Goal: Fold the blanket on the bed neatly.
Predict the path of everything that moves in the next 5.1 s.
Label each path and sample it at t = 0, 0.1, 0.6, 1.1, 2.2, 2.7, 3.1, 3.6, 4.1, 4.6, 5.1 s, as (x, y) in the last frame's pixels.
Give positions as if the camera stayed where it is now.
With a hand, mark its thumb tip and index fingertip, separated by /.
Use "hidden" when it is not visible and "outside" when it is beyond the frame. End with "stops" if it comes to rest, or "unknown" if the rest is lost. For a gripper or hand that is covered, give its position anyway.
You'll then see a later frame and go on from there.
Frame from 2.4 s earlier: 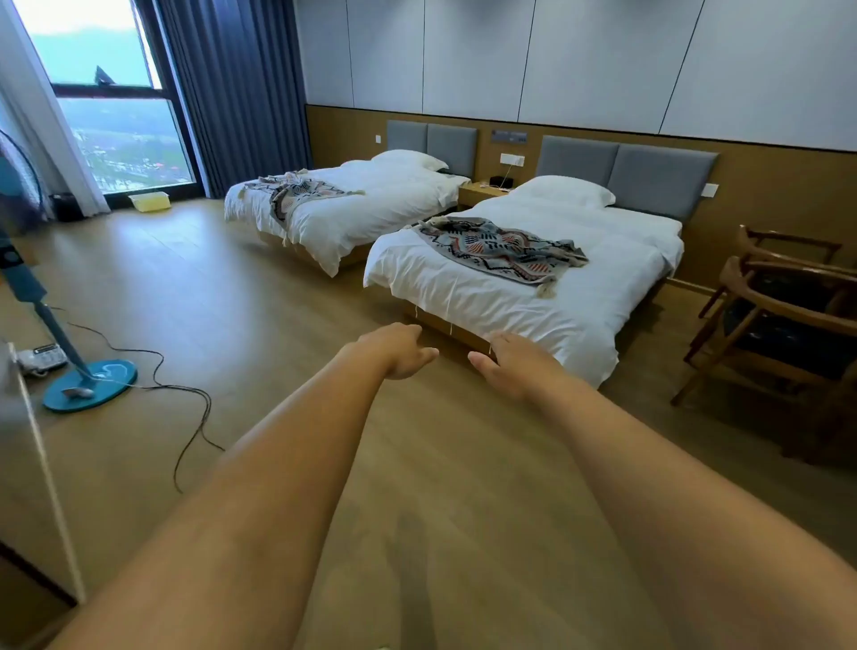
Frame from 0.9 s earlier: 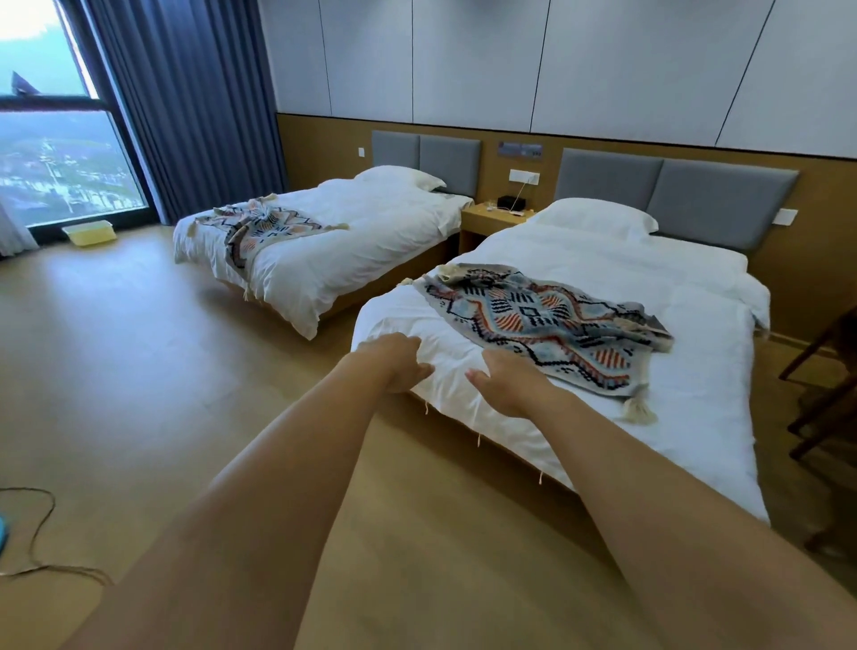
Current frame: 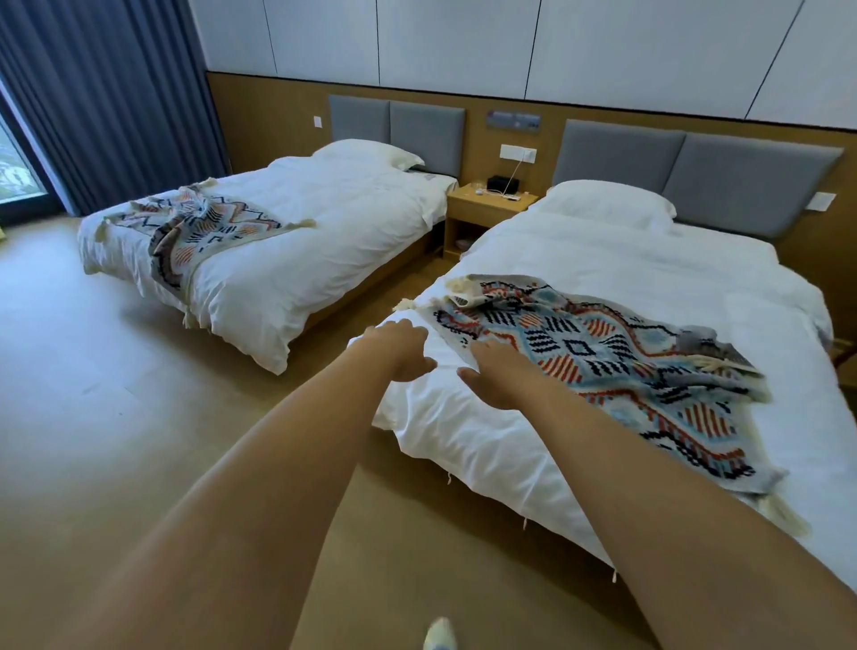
patterned knit blanket with tassels: (589, 355) (589, 355) (589, 355) (589, 355) (517, 328) (501, 309) (515, 288) (537, 306) (512, 296) (526, 320) (564, 337)
left hand: (436, 359)/(424, 331) (432, 343)/(422, 319) (428, 277)/(422, 266) (415, 273)/(413, 270) (398, 323)/(392, 326) (398, 319)/(397, 316) (451, 275)/(451, 275) (477, 279)/(475, 278) (480, 235)/(481, 236) (484, 266)/(487, 262) (472, 274)/(475, 271)
right hand: (459, 366)/(472, 348) (455, 345)/(466, 331) (448, 272)/(453, 261) (431, 275)/(439, 278) (419, 333)/(416, 335) (406, 321)/(411, 328) (463, 279)/(465, 284) (493, 278)/(495, 268) (501, 245)/(500, 244) (486, 268)/(495, 263) (464, 286)/(479, 278)

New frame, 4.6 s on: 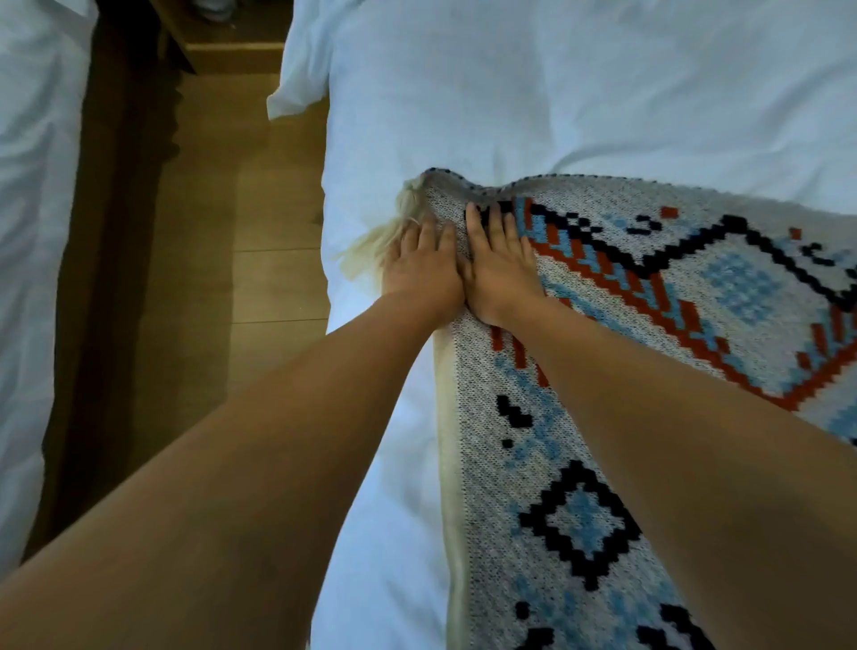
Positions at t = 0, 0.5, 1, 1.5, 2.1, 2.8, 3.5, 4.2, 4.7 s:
patterned knit blanket with tassels: (669, 389) outside outside outside outside outside outside (811, 503) (852, 383)
left hand: (455, 253)/(444, 211) (517, 447)/(495, 385) outside unknown
right hand: (458, 247)/(472, 202) (491, 481)/(520, 394) outside unknown

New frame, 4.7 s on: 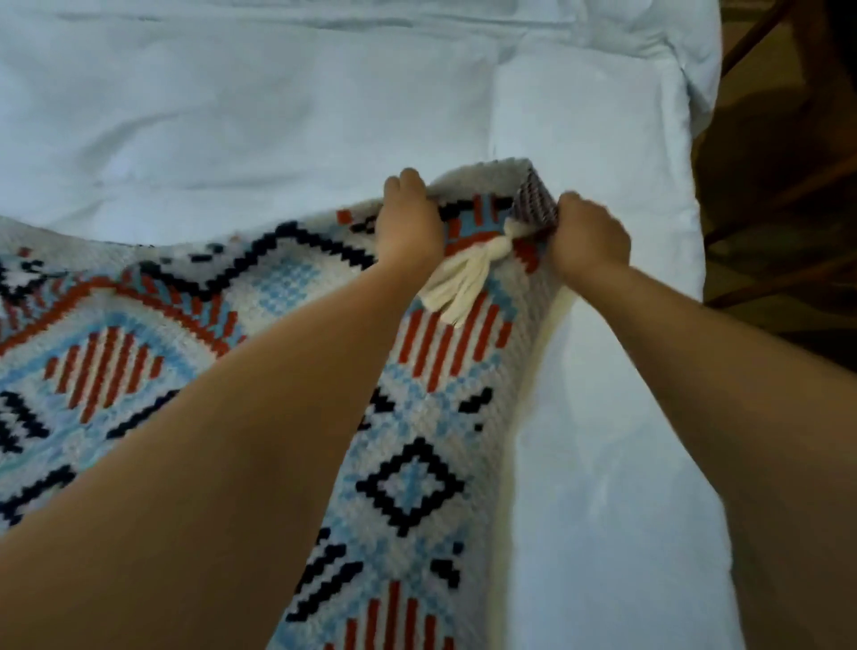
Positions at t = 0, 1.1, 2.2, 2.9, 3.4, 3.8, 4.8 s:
patterned knit blanket with tassels: (228, 389) (236, 435) (175, 453) (116, 490) (71, 484) (9, 496) outside
left hand: (413, 198)/(413, 187) (513, 341)/(483, 311) outside outside outside outside outside
right hand: (554, 226)/(563, 217) (527, 292)/(529, 317) outside outside outside outside outside

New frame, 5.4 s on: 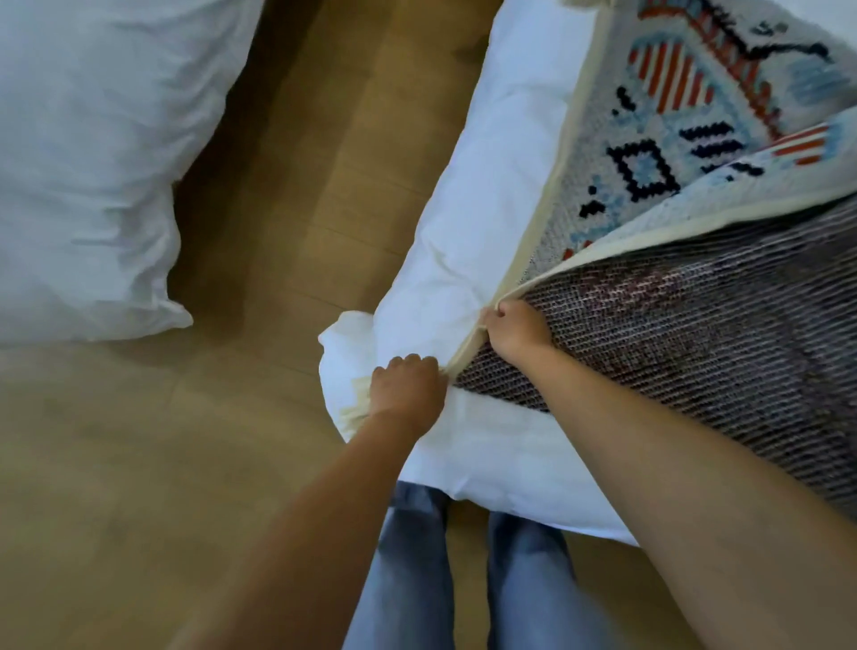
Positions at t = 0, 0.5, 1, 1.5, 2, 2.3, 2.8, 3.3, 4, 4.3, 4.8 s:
patterned knit blanket with tassels: (696, 255) (733, 265) (715, 278) (705, 270) (698, 250) (695, 266) (689, 260) (694, 254) (685, 182) (685, 185) (694, 175)
left hand: (439, 365)/(428, 378) (475, 332)/(463, 314) (604, 215)/(598, 210) (617, 129)/(618, 132) (633, 100)/(638, 106) (699, 116)/(705, 122) (786, 64)/(784, 71) outside outside outside outside
right hand: (488, 306)/(491, 329) (512, 293)/(516, 320) (608, 234)/(617, 248) (645, 178)/(654, 195) (649, 167)/(656, 165) (724, 152)/(715, 169) (824, 96)/(828, 105) (637, 21)/(652, 34) outside outside outside

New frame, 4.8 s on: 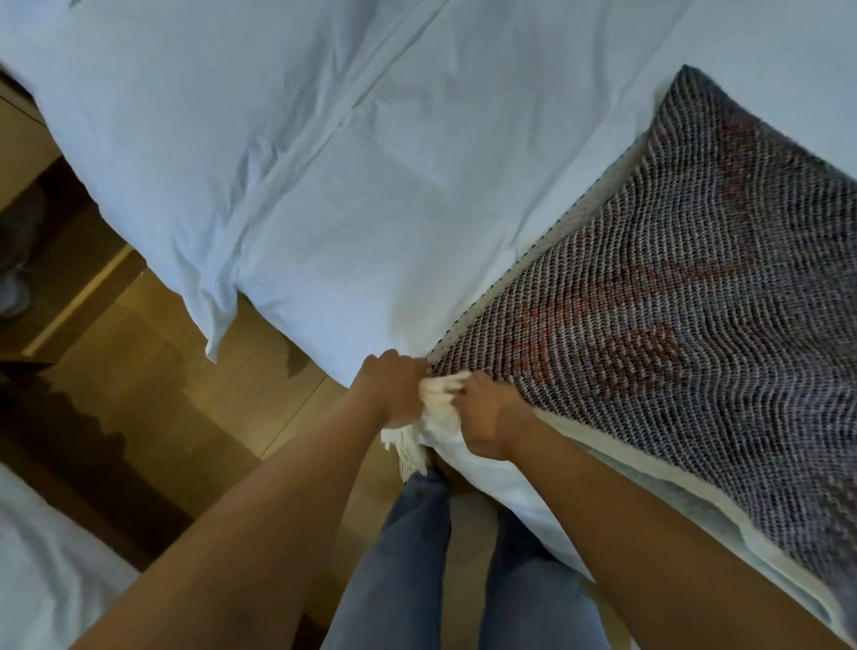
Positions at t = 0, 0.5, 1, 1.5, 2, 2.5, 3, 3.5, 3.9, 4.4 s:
patterned knit blanket with tassels: (690, 328) (697, 330) (759, 362) (750, 373) (715, 352) (708, 354) (720, 360) (720, 360) (651, 343) (641, 342)
left hand: (410, 392)/(422, 373) (425, 407)/(403, 399) (554, 416)/(561, 401) (536, 450)/(548, 427) (682, 514)/(703, 500) (733, 538)/(728, 512) (740, 407)/(724, 391) (633, 182)/(614, 167) (652, 143)/(638, 147) (628, 190)/(611, 185)
right hand: (459, 417)/(439, 385) (472, 414)/(449, 375) (612, 472)/(618, 444) (601, 499)/(604, 473) (764, 562)/(765, 551) (758, 572)/(752, 561) (785, 447)/(785, 449) (675, 215)/(677, 216) (661, 124)/(647, 93) (697, 78)/(681, 69)

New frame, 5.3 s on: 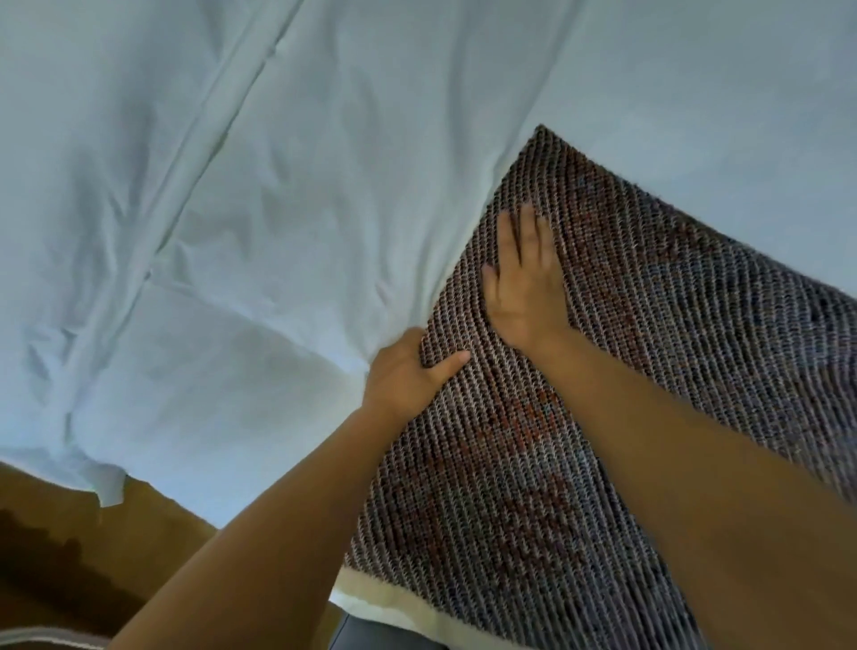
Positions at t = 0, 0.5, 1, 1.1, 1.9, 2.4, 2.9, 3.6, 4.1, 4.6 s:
patterned knit blanket with tassels: (603, 415) (611, 403) (602, 394) (615, 398) (615, 398) (661, 401) (589, 377) (580, 380) (579, 385) (576, 390)
left hand: (467, 346)/(438, 338) (419, 411)/(387, 418) (338, 525)/(315, 550) (351, 530)/(319, 512) outside/(815, 642) outside outside (509, 390)/(490, 402) (411, 414)/(376, 442) (393, 480)/(385, 465)
right hand: (489, 262)/(506, 209) (441, 388)/(448, 334) (428, 534)/(432, 475) (465, 552)/(470, 492) outside outside outside (435, 500)/(457, 489) (356, 473)/(379, 461) (333, 555)/(351, 531)

